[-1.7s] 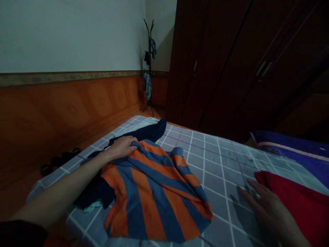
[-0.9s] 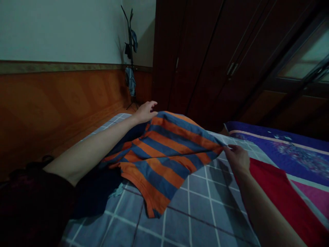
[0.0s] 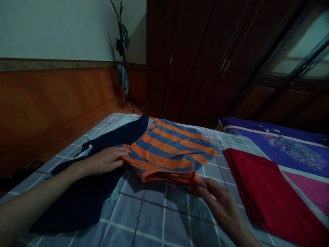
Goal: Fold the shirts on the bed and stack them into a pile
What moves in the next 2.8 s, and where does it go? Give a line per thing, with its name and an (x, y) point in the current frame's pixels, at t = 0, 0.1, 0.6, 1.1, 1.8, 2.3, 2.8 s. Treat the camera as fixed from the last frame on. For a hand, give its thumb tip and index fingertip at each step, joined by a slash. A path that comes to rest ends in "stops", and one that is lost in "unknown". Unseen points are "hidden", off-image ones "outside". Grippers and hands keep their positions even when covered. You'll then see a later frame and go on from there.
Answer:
orange and blue striped T-shirt: (169, 151) (172, 150) (184, 146) (196, 152) (223, 179) (228, 174) (180, 181)
left hand: (124, 161)/(132, 162) (131, 154)/(136, 157) (168, 152)/(170, 157) (197, 200)/(192, 176) (214, 241)/(217, 220) unknown
right hand: (196, 185)/(194, 190) (207, 175)/(202, 177) (168, 165)/(171, 149) (227, 129)/(223, 127) (297, 172)/(293, 166) outside (231, 221)/(221, 194)

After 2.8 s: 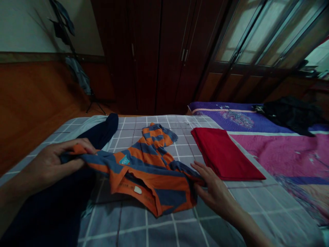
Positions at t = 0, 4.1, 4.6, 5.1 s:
navy and light blue clothes: (59, 189) (38, 185) (102, 141) (102, 141)
left hand: (86, 154)/(93, 156) (68, 145)/(75, 137) (88, 201)/(101, 178) (137, 230)/(154, 215)

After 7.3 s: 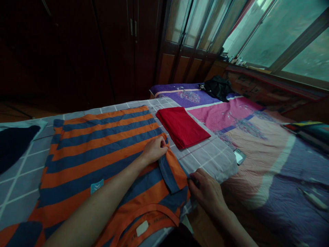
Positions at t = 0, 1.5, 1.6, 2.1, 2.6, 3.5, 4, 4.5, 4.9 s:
orange and blue striped T-shirt: (108, 165) (110, 171) (110, 171) (125, 159) (128, 159) (130, 158) stops
left hand: (164, 147)/(165, 147) (72, 152)/(87, 145) (12, 185)/(32, 175) outside outside (64, 245)/(74, 221) outside/(59, 244) outside outside
right hand: (192, 180)/(190, 181) (138, 193)/(125, 169) (118, 231)/(95, 200) outside outside (80, 226)/(72, 241) (76, 224)/(62, 229) outside outside

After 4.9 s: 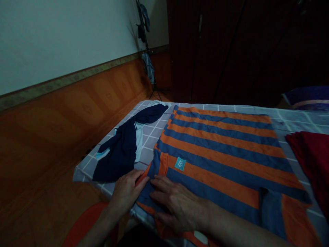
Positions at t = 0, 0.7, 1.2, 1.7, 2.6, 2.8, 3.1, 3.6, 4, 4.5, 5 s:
orange and blue striped T-shirt: (221, 165) (220, 165) (220, 165) (220, 166) (213, 164) (213, 164) (213, 164) (202, 152) (202, 150) (202, 151) (201, 155)
left hand: (147, 176)/(148, 177) (142, 174)/(142, 181) (144, 174)/(142, 178) (154, 169)/(161, 162) (162, 172)/(169, 156) (162, 173)/(170, 158) (175, 136)/(179, 126) (181, 109)/(180, 108) (179, 108)/(177, 110) (176, 107)/(175, 109) (186, 113)/(184, 107)
right hand: (157, 220)/(151, 203) (156, 220)/(148, 204) (156, 230)/(145, 202) (156, 235)/(148, 208) (153, 217)/(153, 208) (153, 211)/(153, 205) (193, 159)/(191, 140) (264, 117)/(268, 116) (267, 119)/(269, 120) (268, 117)/(268, 119) (261, 115)/(265, 116)

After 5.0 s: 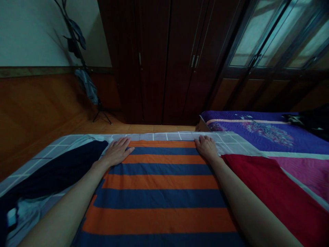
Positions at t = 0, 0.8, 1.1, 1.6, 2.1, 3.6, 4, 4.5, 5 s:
orange and blue striped T-shirt: (160, 199) (160, 199) (160, 199) (160, 199) (160, 199) (160, 220) (165, 179) stops
right hand: (196, 140)/(199, 139) (163, 150)/(169, 137) (168, 150)/(174, 139) outside unknown

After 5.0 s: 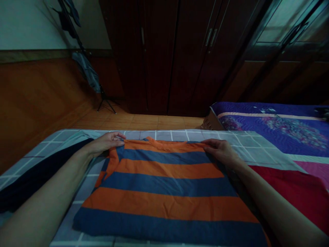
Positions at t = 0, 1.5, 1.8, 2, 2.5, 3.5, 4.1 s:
orange and blue striped T-shirt: (167, 185) outside (163, 230) (150, 241) stops
left hand: (126, 144)/(126, 138) outside/(70, 233) unknown
right hand: (201, 147)/(199, 145) outside outside/(252, 231) outside/(220, 222) (190, 234)/(192, 199) (128, 200)/(135, 172) (129, 205)/(138, 173)

